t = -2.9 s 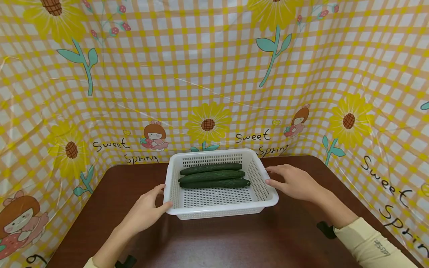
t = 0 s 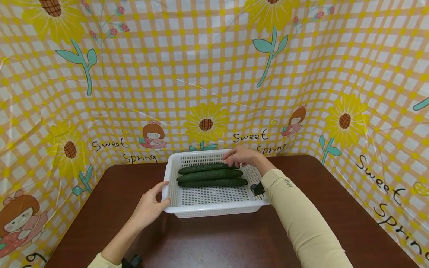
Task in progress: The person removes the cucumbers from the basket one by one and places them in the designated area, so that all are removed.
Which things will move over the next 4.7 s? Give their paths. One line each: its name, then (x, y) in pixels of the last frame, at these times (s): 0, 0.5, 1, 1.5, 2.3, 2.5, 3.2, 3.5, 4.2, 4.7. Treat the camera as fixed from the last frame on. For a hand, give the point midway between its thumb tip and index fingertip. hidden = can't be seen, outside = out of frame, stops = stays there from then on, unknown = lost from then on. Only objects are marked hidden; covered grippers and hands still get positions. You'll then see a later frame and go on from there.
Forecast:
right hand: (235, 159) (234, 167) (234, 171) (234, 174) stops

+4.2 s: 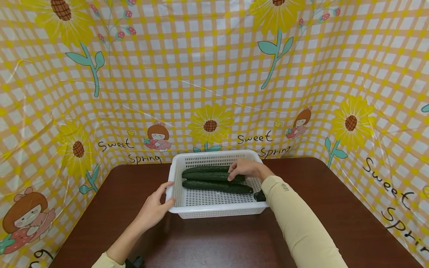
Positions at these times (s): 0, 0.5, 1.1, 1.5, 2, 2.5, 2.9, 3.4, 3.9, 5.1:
dark green cucumber: (214, 176) (214, 177) (215, 176) (217, 172) (220, 161) (230, 153) (244, 150) (264, 148) (282, 153) hidden
right hand: (239, 176) (238, 177) (240, 174) (243, 170) (246, 161) (261, 155) (270, 152) (288, 152) (306, 158) unknown

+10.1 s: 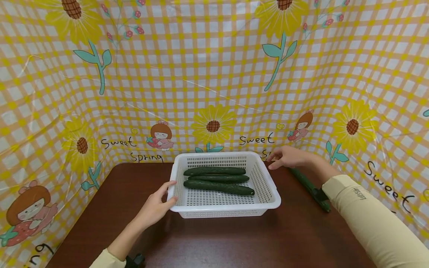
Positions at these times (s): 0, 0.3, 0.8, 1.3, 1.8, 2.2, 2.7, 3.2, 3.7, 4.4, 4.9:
right hand: (278, 164) (270, 163) (258, 165) (247, 168) (242, 172) (242, 177) (241, 183) (242, 186) stops

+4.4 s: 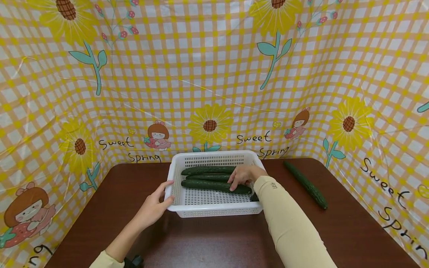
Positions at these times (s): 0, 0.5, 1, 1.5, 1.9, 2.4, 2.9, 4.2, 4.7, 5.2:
dark green cucumber: (217, 185) (217, 186) (217, 186) (217, 186) (217, 182) (216, 178) (219, 174) (234, 150) (249, 145) (265, 146)
right hand: (239, 185) (240, 186) (240, 187) (241, 186) (241, 181) (241, 175) (242, 171) (257, 154) (271, 152) (284, 154)

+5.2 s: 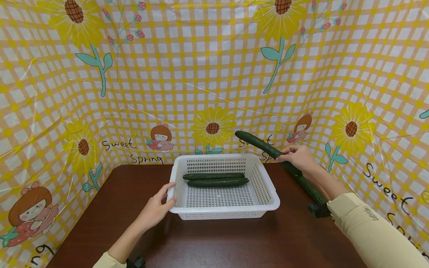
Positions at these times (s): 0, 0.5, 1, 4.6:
dark green cucumber: (269, 149) (281, 156) (291, 166) hidden
right hand: (287, 158) (298, 164) (305, 173) unknown

